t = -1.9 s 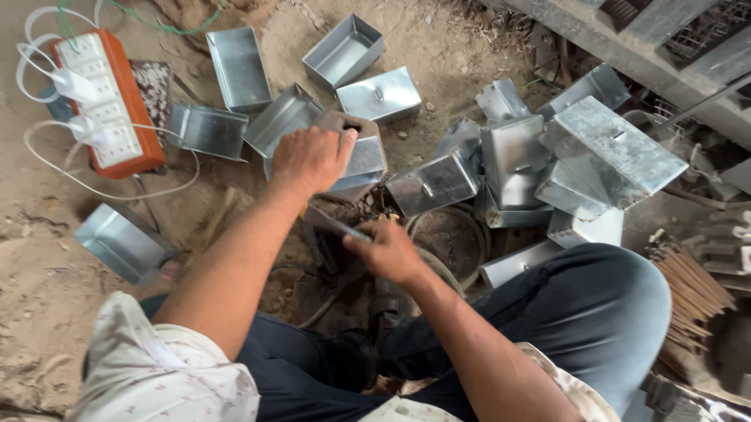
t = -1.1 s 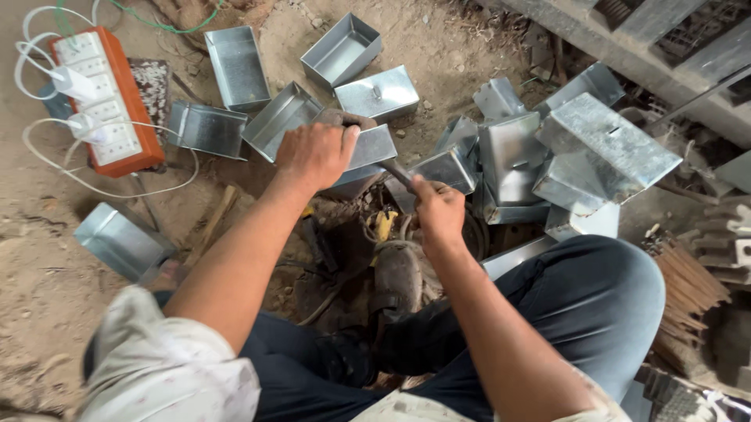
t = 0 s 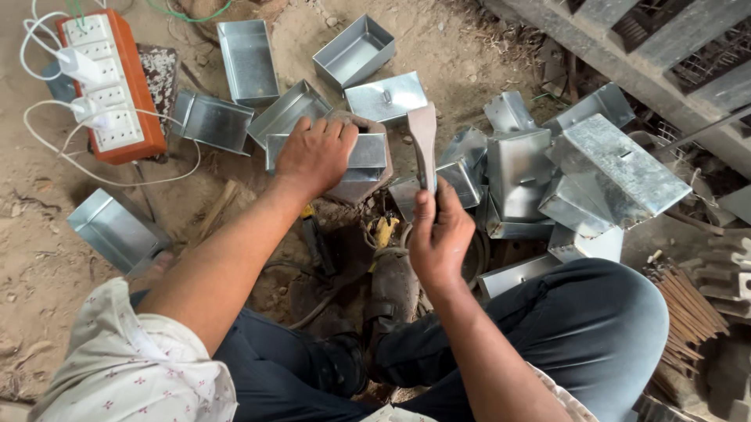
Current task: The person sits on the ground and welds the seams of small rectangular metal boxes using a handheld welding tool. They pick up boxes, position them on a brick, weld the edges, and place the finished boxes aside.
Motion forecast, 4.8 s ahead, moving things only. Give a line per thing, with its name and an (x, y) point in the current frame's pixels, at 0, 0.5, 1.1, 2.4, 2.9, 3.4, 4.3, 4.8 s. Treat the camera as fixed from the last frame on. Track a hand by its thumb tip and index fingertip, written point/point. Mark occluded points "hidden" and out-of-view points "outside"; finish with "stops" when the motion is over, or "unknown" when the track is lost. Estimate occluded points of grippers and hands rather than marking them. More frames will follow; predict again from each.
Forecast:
small rectangular metal box: (334, 156) (332, 149) (332, 152) (333, 148) (338, 173) (338, 173) (349, 166) (349, 167)
flat steel chisel: (425, 152) (400, 157) (409, 200) hidden hidden hidden hidden hidden
yellow and black welding electrode holder: (315, 238) (315, 238) (315, 238) (309, 219) (300, 242) (480, 227) (513, 243) (524, 243)
left hand: (340, 135)/(342, 130) (341, 142)/(343, 136) (338, 142)/(346, 124) (337, 162)/(328, 129) (284, 73)/(265, 47) (158, 42)/(142, 48) (338, 171)/(348, 128) (346, 176)/(346, 132)
right hand: (423, 189)/(420, 180) (406, 174)/(409, 175) (422, 214)/(410, 225) (306, 237)/(321, 239) (295, 255)/(299, 259) (474, 254)/(457, 200) (472, 260)/(495, 235) (477, 257)/(500, 226)

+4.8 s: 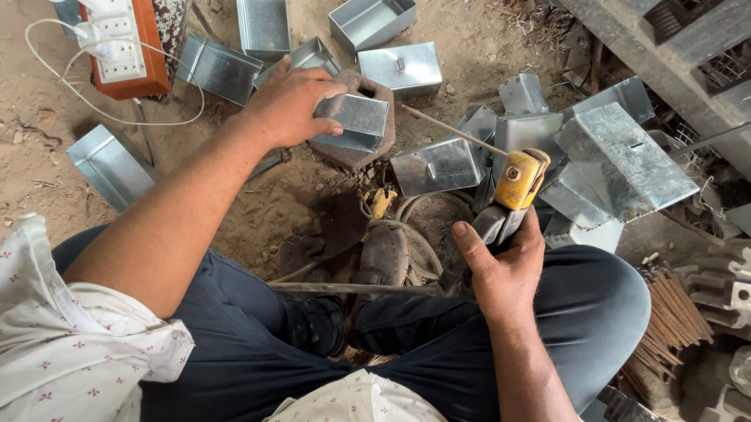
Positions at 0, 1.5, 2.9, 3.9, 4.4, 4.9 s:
small rectangular metal box: (343, 121) (346, 111) (352, 109) stops
yellow and black welding electrode holder: (505, 211) (486, 205) (500, 204) (496, 204) (515, 202) (494, 205)
right hand: (459, 225)/(487, 198) (440, 231)/(468, 206) (450, 224)/(478, 207) (447, 227)/(470, 208) (460, 222)/(488, 198) (449, 227)/(473, 213)

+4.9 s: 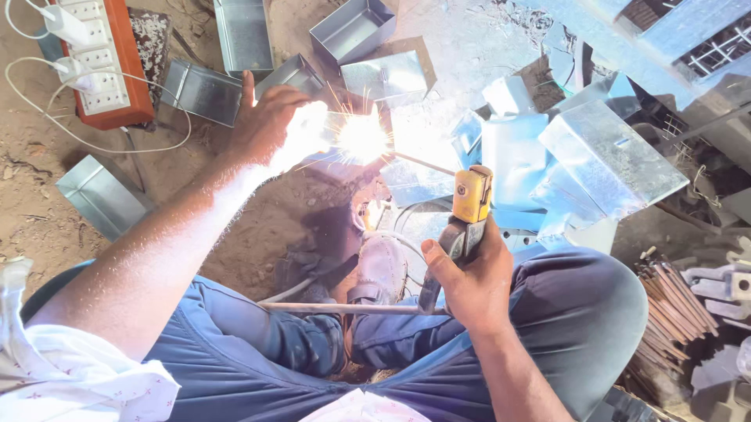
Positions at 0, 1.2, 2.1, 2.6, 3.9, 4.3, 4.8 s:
left hand: (324, 151)/(318, 108) (321, 152)/(317, 107) (310, 154)/(316, 101) stops
right hand: (428, 244)/(452, 228) (436, 239)/(462, 215) (426, 240)/(448, 218) (423, 241)/(449, 220) (425, 241)/(450, 224) (433, 238)/(459, 218) (425, 240)/(450, 220)

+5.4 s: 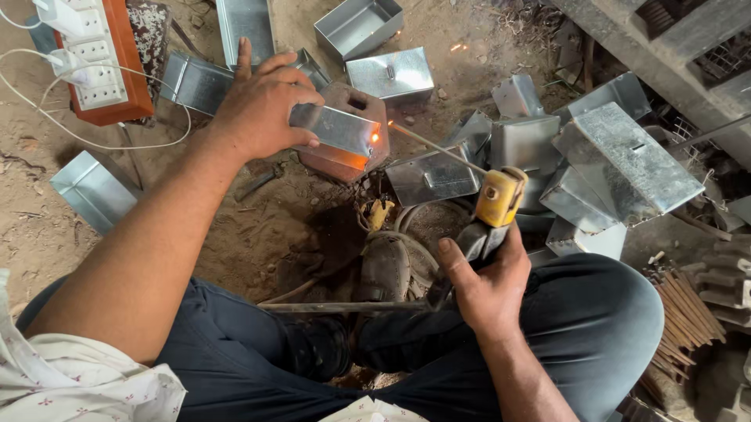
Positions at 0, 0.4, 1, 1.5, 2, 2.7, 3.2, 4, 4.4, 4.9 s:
yellow and black welding electrode holder: (486, 225) (474, 227) (497, 225) (481, 220) (476, 222) (472, 223) (473, 222) (473, 223) (470, 223) (477, 221)
right hand: (444, 241)/(472, 219) (434, 247)/(460, 229) (450, 239)/(481, 214) (440, 238)/(466, 217) (433, 241)/(460, 224) (433, 246)/(459, 218) (433, 241)/(459, 218) (429, 242)/(457, 215) (430, 243)/(459, 223) (436, 241)/(463, 217)

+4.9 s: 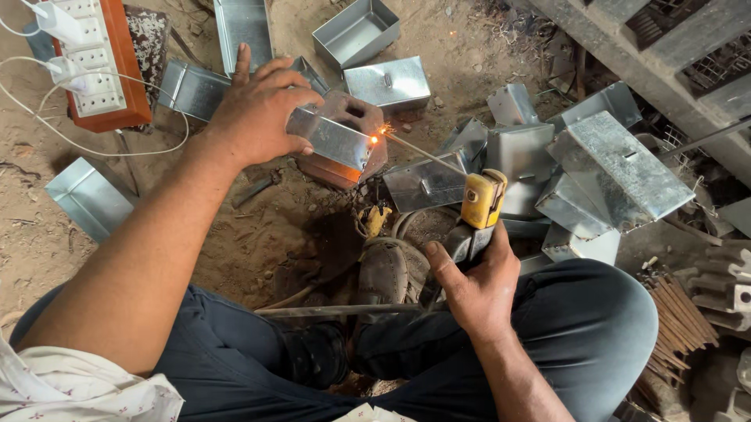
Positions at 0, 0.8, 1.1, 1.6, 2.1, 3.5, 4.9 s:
yellow and black welding electrode holder: (475, 226) (469, 229) (480, 229) (489, 225) (491, 223) (489, 227) (461, 220)
left hand: (308, 155)/(318, 103) (311, 155)/(318, 111) (309, 149)/(314, 106) (301, 160)/(315, 109) (303, 161)/(316, 110) (291, 171)/(323, 119) (319, 163)/(311, 117)
right hand: (435, 246)/(461, 221) (431, 247)/(456, 225) (439, 245)/(466, 221) (446, 240)/(476, 216) (448, 239)/(474, 217) (449, 240)/(477, 214) (416, 241)/(450, 217)

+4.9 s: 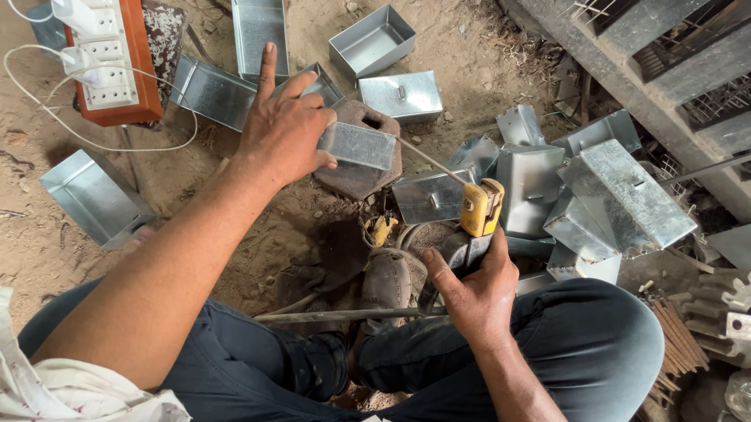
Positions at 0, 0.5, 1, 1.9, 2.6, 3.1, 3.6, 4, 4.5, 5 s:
small rectangular metal box: (349, 145) (348, 143) (349, 141) (347, 142) (348, 143) (348, 141) (344, 148) (349, 98) (342, 97) (330, 100)
yellow and black welding electrode holder: (474, 236) (481, 237) (484, 234) (472, 231) (492, 238) (493, 235) (507, 235) (534, 245) stops
left hand: (328, 168)/(324, 122) (328, 167)/(321, 127) (329, 157)/(324, 116) (330, 160)/(323, 128) (331, 156)/(328, 122) (325, 164)/(325, 121) (313, 155)/(325, 119) (312, 113)/(299, 64) (303, 115)/(298, 58) (299, 113)/(293, 59)
right hand: (429, 254)/(463, 231) (433, 251)/(464, 229) (436, 247)/(466, 228) (430, 248)/(459, 231) (446, 246)/(478, 229) (446, 248)/(479, 226) (460, 242)/(489, 221) (492, 248)/(514, 240) (486, 246)/(508, 236) (483, 247)/(507, 235)

